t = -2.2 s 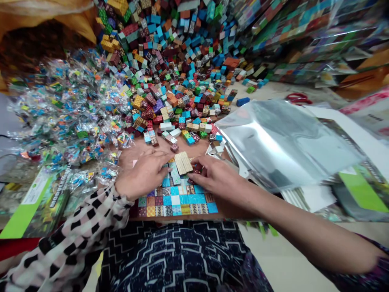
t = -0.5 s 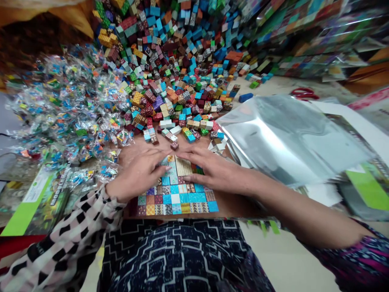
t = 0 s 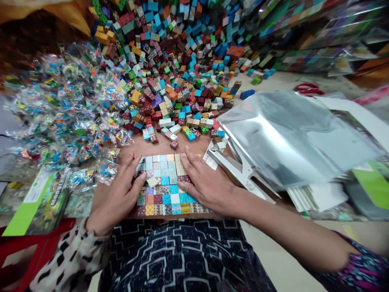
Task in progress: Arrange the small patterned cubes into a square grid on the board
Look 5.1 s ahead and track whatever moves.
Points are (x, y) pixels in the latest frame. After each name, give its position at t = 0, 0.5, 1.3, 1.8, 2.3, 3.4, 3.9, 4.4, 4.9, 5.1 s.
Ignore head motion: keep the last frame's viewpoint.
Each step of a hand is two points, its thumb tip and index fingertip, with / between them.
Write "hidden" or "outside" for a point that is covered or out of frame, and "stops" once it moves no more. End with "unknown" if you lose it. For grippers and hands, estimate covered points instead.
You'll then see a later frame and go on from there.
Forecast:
grid of patterned cubes: (170, 187) (169, 186) (163, 186) (162, 185) (164, 184) (163, 184) (161, 185) (164, 185) (168, 183) (168, 183)
left hand: (145, 174)/(140, 156) (145, 175)/(139, 155) (143, 175)/(132, 156) (143, 174)/(133, 156) (143, 175)/(130, 157) (144, 176)/(131, 155) (144, 175)/(132, 155) (145, 175)/(131, 155) (145, 175)/(128, 156) (144, 175)/(128, 155)
right hand: (177, 182)/(178, 155) (172, 189)/(175, 159) (165, 192)/(166, 164) (161, 208)/(161, 175) (159, 207)/(160, 175) (158, 207)/(159, 174) (159, 207)/(160, 174) (157, 208)/(158, 173) (226, 165)/(209, 142) (227, 172)/(208, 156)

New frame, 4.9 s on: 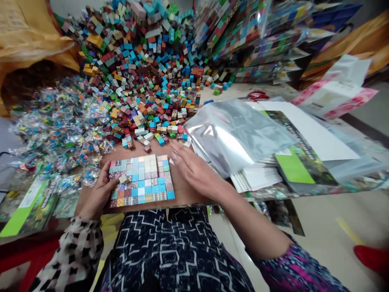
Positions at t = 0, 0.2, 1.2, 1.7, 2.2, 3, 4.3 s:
brown and blue cube cluster: hidden hidden hidden (119, 131) (122, 136) (113, 145) (109, 153)
left hand: (121, 174)/(111, 160) (121, 174)/(111, 160) (110, 166)/(112, 158) (125, 148)/(126, 136) (121, 151)/(122, 142) (111, 148)/(112, 145) (125, 182)/(125, 178)
right hand: (168, 157)/(164, 143) (173, 163)/(166, 154) (135, 143)/(131, 146) (130, 141)/(127, 137) (128, 145)/(122, 143) (128, 150)/(128, 142) (130, 159)/(127, 145)

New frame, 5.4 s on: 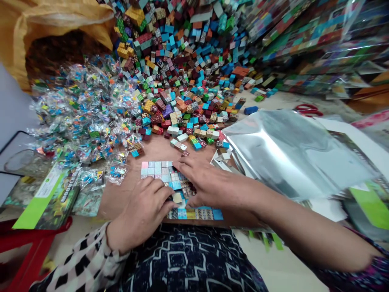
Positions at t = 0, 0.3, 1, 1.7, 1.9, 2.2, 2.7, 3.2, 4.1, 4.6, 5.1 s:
red patterned cube piece: hidden hidden hidden hidden hidden hidden hidden hidden (223, 137) (223, 137) (206, 170)
left hand: (175, 200)/(173, 197) (176, 199)/(171, 196) (178, 198)/(164, 191) (179, 196)/(177, 171) (179, 197)/(176, 172) (179, 196)/(177, 172) (148, 177)/(141, 159) (148, 179)/(140, 163) (143, 178)/(140, 164) (142, 179)/(139, 164) (144, 187)/(139, 169)
right hand: (187, 205)/(172, 172) (190, 203)/(171, 170) (183, 198)/(175, 175) (209, 188)/(192, 156) (206, 190)/(189, 153) (206, 189)/(191, 157) (204, 183)/(210, 160) (203, 182)/(209, 157) (199, 153)/(192, 152) (187, 145)/(185, 139) (213, 184)/(211, 164)

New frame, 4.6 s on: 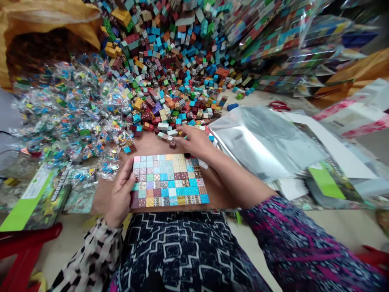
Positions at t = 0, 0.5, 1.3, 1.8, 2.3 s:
red patterned cube piece: (207, 131) (195, 161) (194, 156) (194, 156) hidden
left hand: (135, 172)/(132, 159) (137, 180)/(132, 164) (145, 193)/(136, 169) (165, 204)/(172, 187) (167, 206)/(175, 188)
right hand: (176, 139)/(174, 134) (200, 172)/(199, 156) (192, 162)/(188, 148) (145, 158)/(148, 158) (151, 154)/(154, 153)

